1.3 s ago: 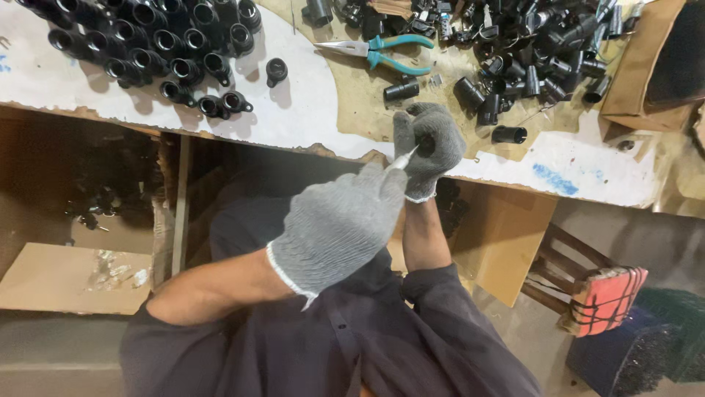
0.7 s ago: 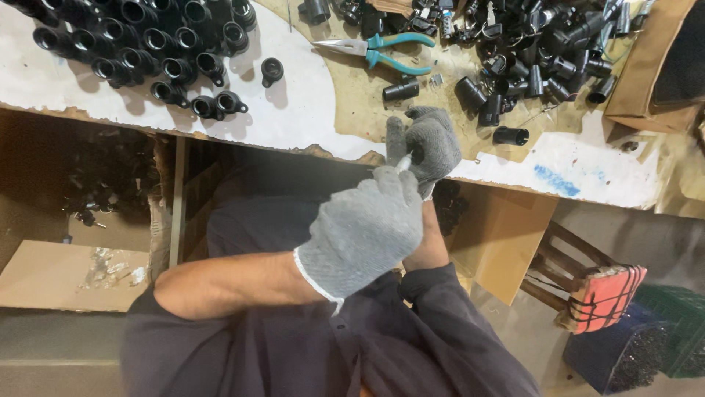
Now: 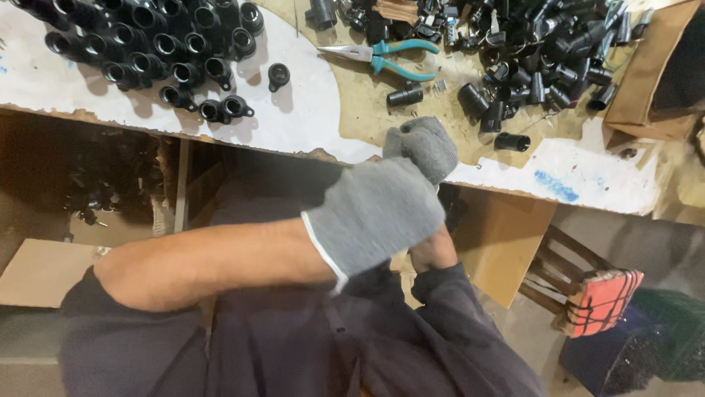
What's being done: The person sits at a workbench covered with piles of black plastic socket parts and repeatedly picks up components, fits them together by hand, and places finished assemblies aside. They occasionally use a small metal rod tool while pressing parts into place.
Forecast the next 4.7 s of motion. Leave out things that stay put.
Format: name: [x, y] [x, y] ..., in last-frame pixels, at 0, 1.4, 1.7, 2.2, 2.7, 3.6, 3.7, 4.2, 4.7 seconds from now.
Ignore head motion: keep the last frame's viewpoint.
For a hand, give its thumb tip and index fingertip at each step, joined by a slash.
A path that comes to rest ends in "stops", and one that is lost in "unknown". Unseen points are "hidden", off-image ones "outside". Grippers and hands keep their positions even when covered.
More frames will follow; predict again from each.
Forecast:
silver metal rod tool: hidden [377, 93] [363, 80] [341, 58] stops
blue and white insert with spring: hidden [417, 136] [408, 133] [405, 159] [408, 167] [396, 129] [395, 127] [395, 124] [356, 161]
left hand: [399, 197]/[397, 185] [363, 110]/[374, 90] [370, 110]/[375, 81] [388, 158]/[389, 135] [401, 172]/[402, 148] [381, 142]/[374, 134] [379, 141]/[373, 132] [377, 138]/[372, 126] [340, 172]/[330, 167]
right hand: [386, 128]/[395, 138] [467, 128]/[477, 129] [412, 138]/[420, 121] [435, 156]/[435, 152] [413, 165]/[409, 154] [432, 116]/[452, 98] [430, 119]/[449, 102] [408, 124]/[421, 118] [410, 113]/[418, 108]

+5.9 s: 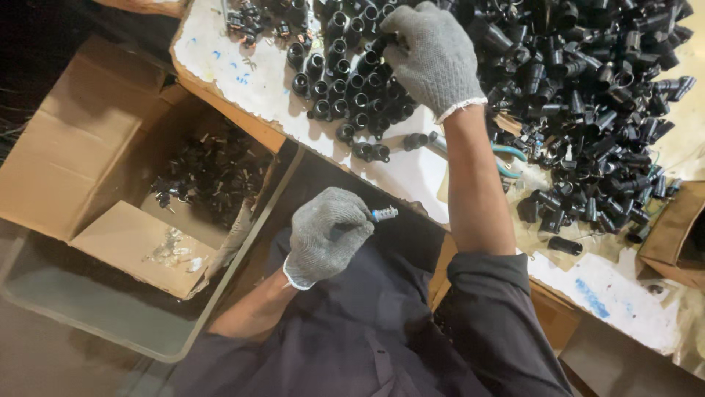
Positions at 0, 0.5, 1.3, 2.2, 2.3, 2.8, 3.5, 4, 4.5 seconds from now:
blue and white insert with spring: [383, 214] [373, 205] [396, 205] [486, 248] [493, 249] [490, 245] [469, 235] [471, 247] [464, 240]
black plastic socket tube: [394, 41] [387, 29] [485, 212] [479, 233] [483, 235] [484, 241] [467, 236] stops
left hand: [371, 225]/[359, 216] [360, 217]/[351, 212] [380, 213]/[375, 205] [469, 241]/[483, 234] [477, 243]/[491, 236] [481, 234]/[494, 226] [466, 238]/[478, 223] [464, 259]/[498, 264] [456, 250]/[466, 236]
right hand: [391, 47]/[392, 30] [383, 33]/[385, 25] [500, 197]/[490, 185] [507, 222]/[481, 220] [512, 226]/[482, 225] [509, 227]/[478, 218] [488, 224]/[467, 223] [470, 231]/[463, 231] [465, 225]/[472, 225]

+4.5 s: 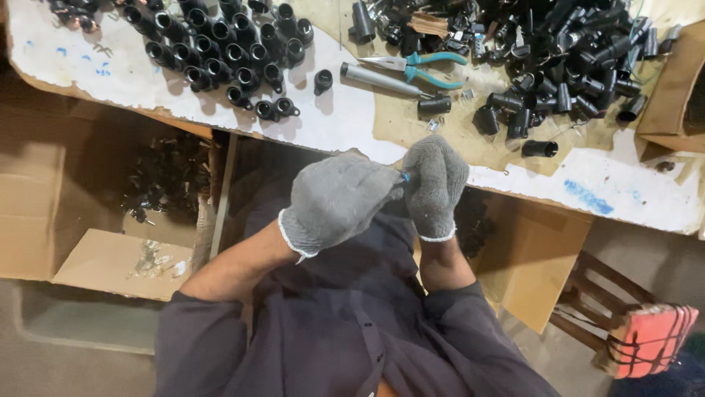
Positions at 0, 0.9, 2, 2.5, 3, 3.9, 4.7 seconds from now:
blue and white insert with spring: [405, 176] [389, 182] hidden [398, 156] hidden hidden hidden
black plastic socket tube: [412, 174] [409, 180] [411, 155] [406, 159] [417, 150] [427, 153] [102, 39]
left hand: [396, 191]/[396, 173] [375, 196]/[379, 180] [263, 177]/[250, 157] [395, 163]/[397, 144] [405, 154]/[415, 139] [421, 162]/[435, 128] [105, 37]/[87, 18]
right hand: [409, 158]/[414, 156] [389, 196]/[383, 186] [418, 158]/[402, 159] [414, 157]/[401, 162] [440, 135]/[411, 139] [461, 131]/[421, 134] [446, 130]/[421, 111]

